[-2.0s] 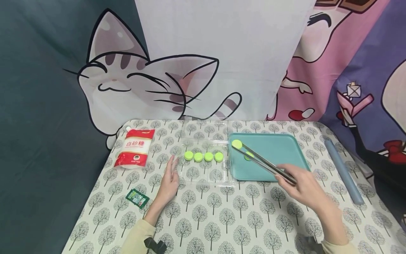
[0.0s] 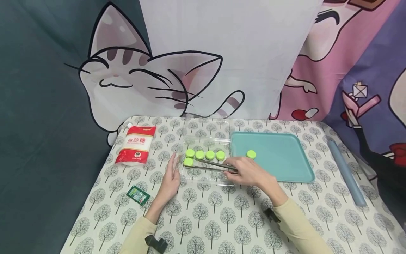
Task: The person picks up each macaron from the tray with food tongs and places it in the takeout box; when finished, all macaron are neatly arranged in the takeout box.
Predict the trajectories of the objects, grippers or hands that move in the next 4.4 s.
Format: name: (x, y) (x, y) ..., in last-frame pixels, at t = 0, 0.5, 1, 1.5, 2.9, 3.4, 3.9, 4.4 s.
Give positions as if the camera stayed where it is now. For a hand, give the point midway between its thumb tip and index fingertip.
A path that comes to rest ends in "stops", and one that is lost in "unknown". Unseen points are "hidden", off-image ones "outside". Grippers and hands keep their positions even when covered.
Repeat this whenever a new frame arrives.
metal food tongs: (218, 165) (222, 161) (251, 159) (272, 163) (275, 163) (255, 162) (232, 170) (228, 170)
green macaron: (251, 155) (251, 155) (251, 155) (251, 155) (247, 143) (225, 147) (204, 161) (199, 164)
right hand: (224, 170) (232, 168) (261, 168) (281, 172) (285, 172) (264, 171) (241, 175) (233, 175)

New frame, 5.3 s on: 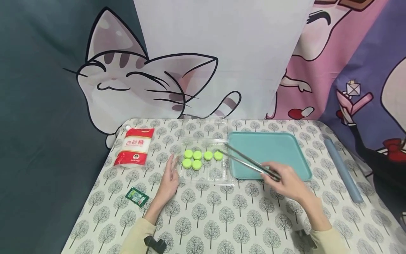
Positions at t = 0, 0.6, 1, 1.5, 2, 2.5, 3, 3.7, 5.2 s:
metal food tongs: (251, 163) (302, 153) (318, 159) (321, 169) (319, 172) stops
right hand: (261, 173) (309, 165) (326, 167) (329, 174) (324, 179) (324, 160) (284, 130) (236, 126) (238, 121)

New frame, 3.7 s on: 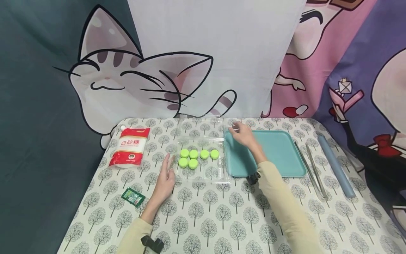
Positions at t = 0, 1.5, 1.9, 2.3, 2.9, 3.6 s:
left hand: (170, 161) (168, 159) (157, 156) (161, 162) (168, 175) (168, 177)
right hand: (232, 125) (233, 119) (233, 155) (231, 172) (231, 179) (230, 181)

